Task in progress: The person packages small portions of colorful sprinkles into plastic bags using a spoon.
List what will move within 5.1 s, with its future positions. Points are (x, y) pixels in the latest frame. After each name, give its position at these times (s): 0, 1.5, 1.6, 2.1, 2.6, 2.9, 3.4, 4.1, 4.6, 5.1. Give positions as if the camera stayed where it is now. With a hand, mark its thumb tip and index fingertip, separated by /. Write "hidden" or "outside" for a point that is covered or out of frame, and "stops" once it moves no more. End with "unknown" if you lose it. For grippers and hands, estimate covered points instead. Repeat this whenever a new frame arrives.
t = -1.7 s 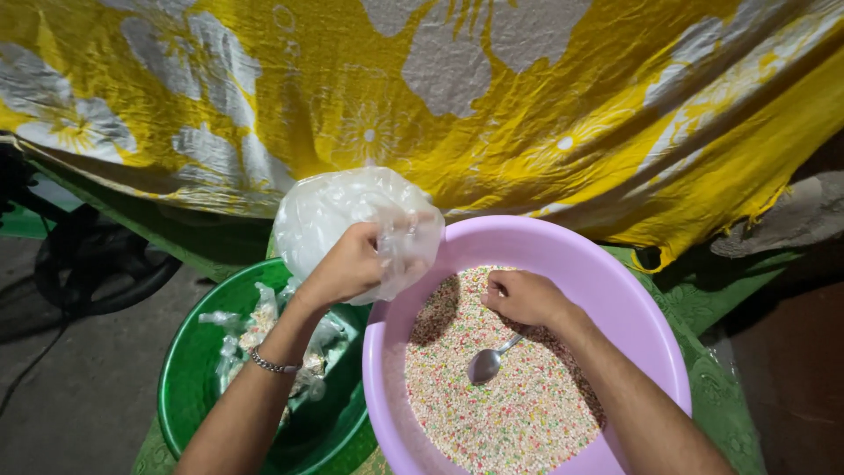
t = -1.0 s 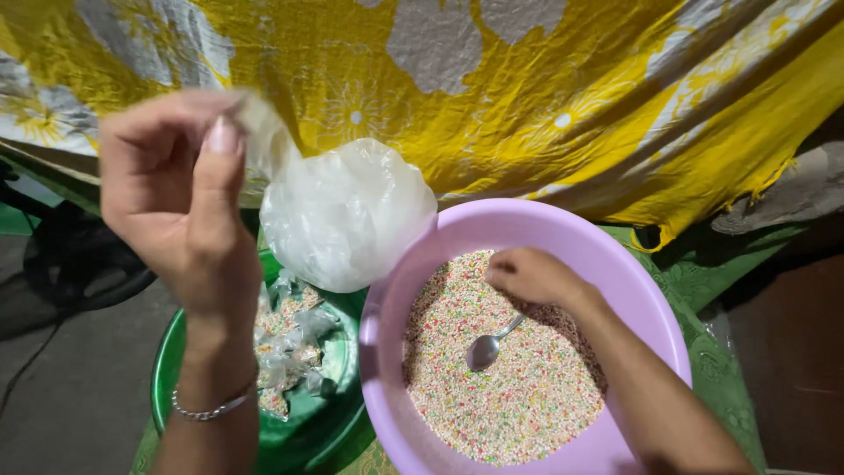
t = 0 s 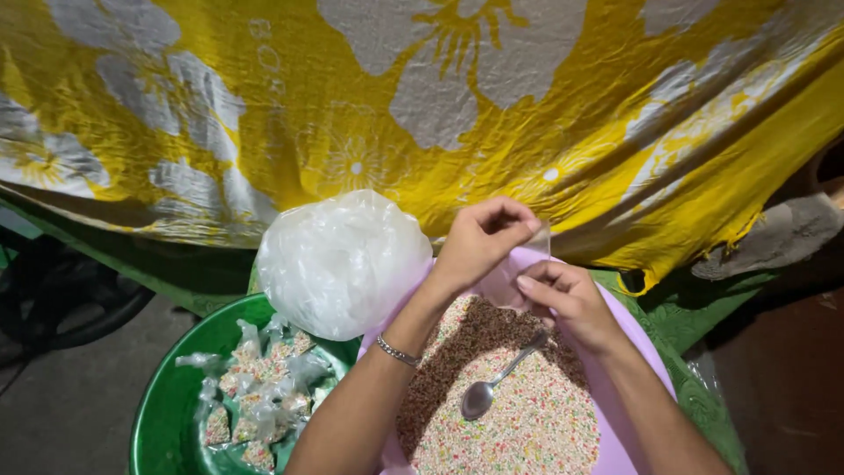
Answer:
metal spoon: (492, 385) (488, 389) (482, 384) (488, 340) (497, 339) (547, 302) (560, 299) (564, 296) (563, 299) (556, 307)
small clear plastic bag: (517, 268) (508, 270) (509, 268) (523, 250) (503, 284) (503, 294) (503, 304) (504, 301) (504, 304) (504, 308)
left hand: (539, 225)/(537, 214) (512, 253)/(516, 255) (515, 250)/(520, 250) (520, 246)/(522, 243) (506, 282)/(503, 280) (484, 292)/(496, 292) (470, 300)/(491, 309) (488, 303)/(488, 307) (486, 297)/(489, 306) (497, 300)/(490, 307)
right hand: (522, 282)/(517, 287) (514, 381)/(510, 370) (508, 378)/(512, 373) (508, 338)/(507, 324) (514, 336)/(530, 329) (563, 298)/(587, 313) (575, 295)/(598, 309) (578, 290)/(598, 306) (581, 294)/(602, 309) (570, 302)/(589, 314)

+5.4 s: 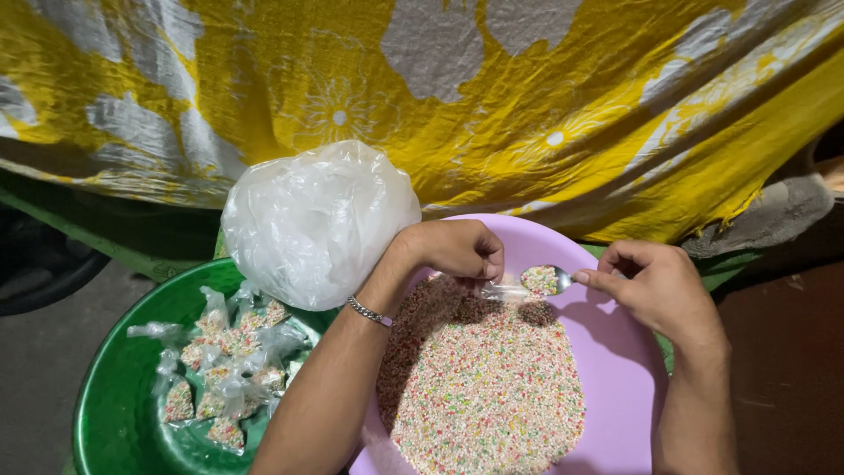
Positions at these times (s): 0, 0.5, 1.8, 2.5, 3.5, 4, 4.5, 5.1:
metal spoon: (561, 280) (546, 283) (557, 246) (451, 354) (556, 274) (550, 281) (549, 252) (477, 363)
small clear plastic bag: (501, 286) (504, 279) (516, 265) (503, 244) (496, 281) (499, 283) (510, 275) (527, 224)
left hand: (487, 272)/(490, 283) (497, 268)/(496, 274) (511, 285)/(509, 283) (505, 264)/(511, 252) (477, 293)/(484, 283) (482, 298)/(499, 288) (503, 298)/(490, 289) (535, 229)/(536, 242)
right hand: (575, 275)/(593, 289) (560, 282)/(587, 291) (577, 250)/(606, 255) (461, 347)/(461, 325) (576, 276)/(599, 288) (571, 283)/(597, 284) (568, 258)/(596, 261) (491, 336)/(506, 333)

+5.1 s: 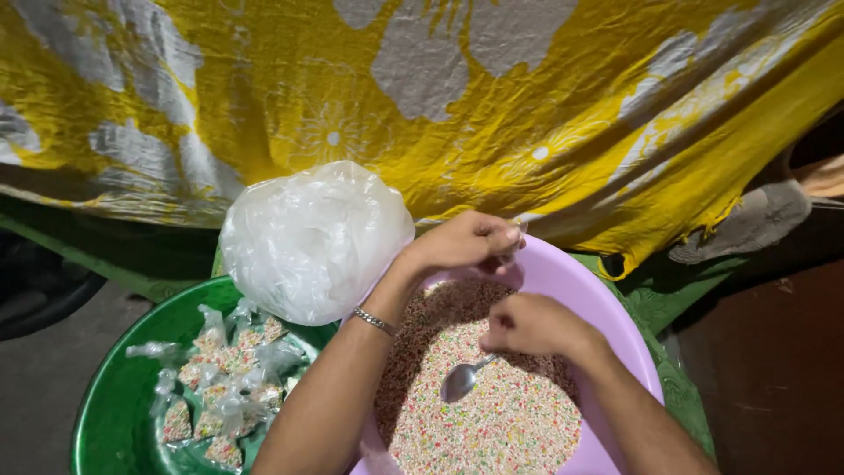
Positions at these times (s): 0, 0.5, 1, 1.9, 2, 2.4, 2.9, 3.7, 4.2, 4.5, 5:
small clear plastic bag: (516, 235) (521, 258) (526, 269) (556, 265) (572, 247) (564, 219) (526, 213) (518, 300) (520, 281) (503, 303) (514, 256)
left hand: (523, 240)/(525, 253) (550, 232)/(568, 215) (558, 240)/(570, 207) (543, 288)/(546, 271) (534, 268)/(535, 259) (508, 206)/(515, 187) (517, 218)/(522, 204) (531, 276)/(539, 244) (549, 258)/(557, 240) (516, 287)/(517, 278) (506, 245)/(499, 248)
right hand: (485, 346)/(500, 342) (519, 261)/(527, 241) (508, 274)/(499, 268) (577, 223)/(562, 220) (604, 217)/(582, 215) (618, 210)/(597, 204) (534, 258)/(602, 192) (515, 284)/(513, 276) (528, 267)/(522, 263) (526, 256)/(533, 274) (517, 249)/(518, 262)

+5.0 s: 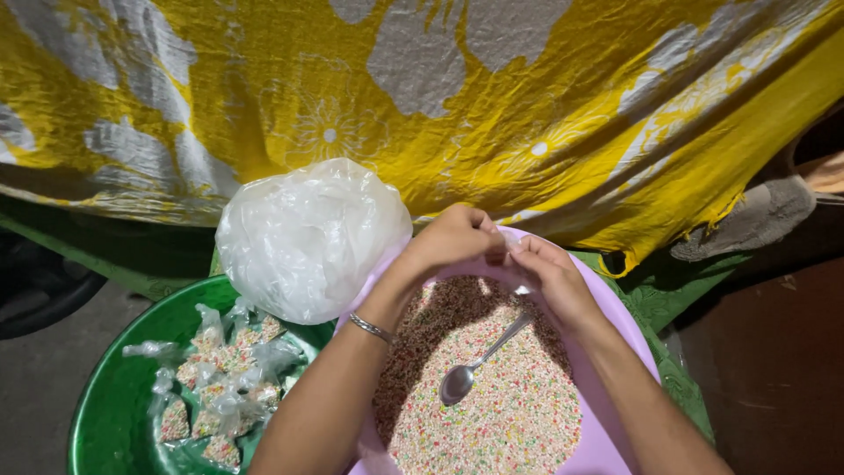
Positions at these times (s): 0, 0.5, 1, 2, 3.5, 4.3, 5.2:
small clear plastic bag: (512, 253) (510, 241) (518, 271) (543, 250) (213, 469) outside outside
left hand: (503, 243)/(497, 245) (513, 234)/(513, 226) (510, 253)/(511, 251) (528, 226)/(537, 212) (198, 462)/(238, 464) (305, 266)/(306, 255) (275, 227)/(287, 208)
right hand: (515, 247)/(516, 259) (495, 260)/(497, 265) (511, 259)/(512, 248) (540, 240)/(529, 240) (437, 344)/(447, 337) stops

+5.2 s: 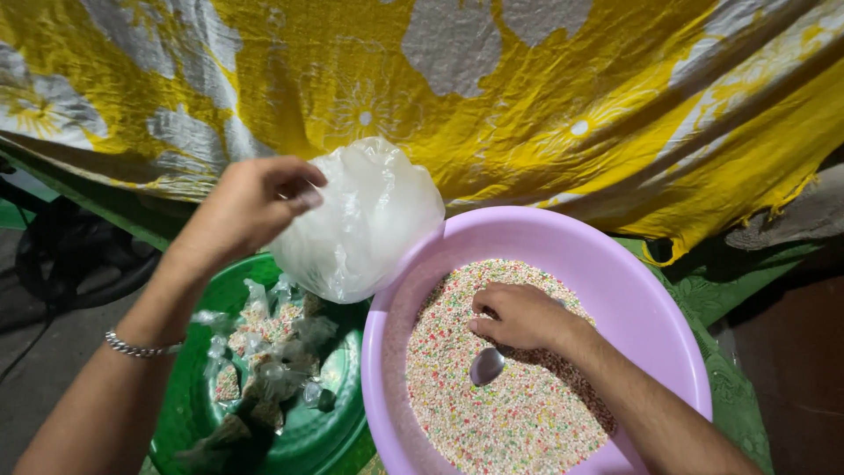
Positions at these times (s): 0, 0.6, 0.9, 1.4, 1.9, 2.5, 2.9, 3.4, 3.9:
metal spoon: (492, 360) (492, 360) (492, 360) (492, 360) (492, 360) (492, 360) (499, 346) (491, 340) (516, 270)
small clear plastic bag: (316, 202) (454, 144) (610, 173) (544, 230) (546, 228) (542, 228) (534, 229) (523, 253) (521, 252)
left hand: (316, 207)/(327, 189) (447, 120)/(449, 107) (572, 162)/(565, 163) (553, 237)/(556, 228) (551, 259)/(562, 239) (553, 185)/(552, 174) (548, 222)/(554, 215) (534, 245)/(535, 245) (528, 242)/(524, 243)
right hand: (469, 326)/(478, 318) (482, 305)/(482, 308) (548, 253)/(543, 244) (571, 202)/(551, 199) (557, 213)/(554, 206) (550, 220)/(550, 213) (493, 299)/(505, 295) (522, 347)/(522, 340) (543, 277)/(548, 266)

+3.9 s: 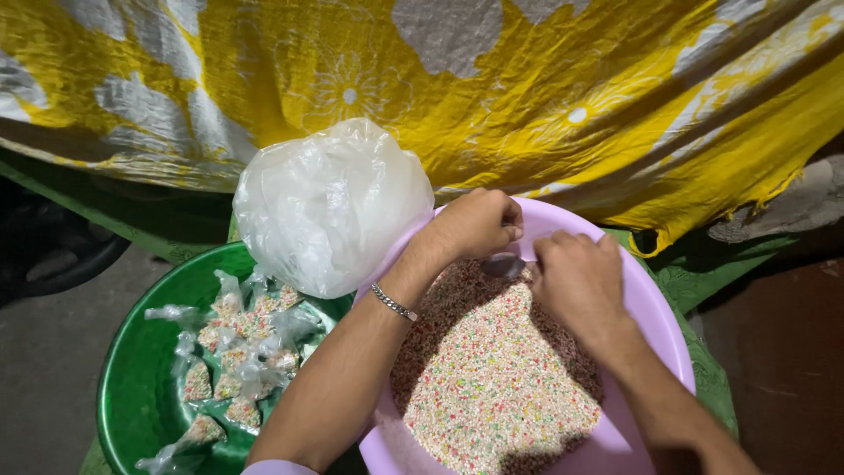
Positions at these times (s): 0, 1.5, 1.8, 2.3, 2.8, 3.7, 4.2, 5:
metal spoon: (513, 267) (578, 264) (570, 270) (556, 279) (552, 283) (555, 276) (559, 278) (568, 251)
small clear plastic bag: (512, 243) (516, 261) (514, 268) (512, 280) (516, 283) (517, 278) (520, 278) (522, 268)
left hand: (520, 233)/(515, 234) (486, 259)/(500, 270) (500, 265)/(498, 269) (485, 281)/(500, 283) (490, 284)/(508, 287) (499, 288)/(499, 276) (499, 290)/(512, 282) (517, 279)/(518, 280)
right hand: (533, 269)/(538, 258) (594, 265)/(609, 276) (589, 272)/(602, 275) (575, 281)/(595, 275) (572, 284)/(597, 281) (573, 278)/(597, 274) (579, 279)/(599, 272) (585, 258)/(609, 252)

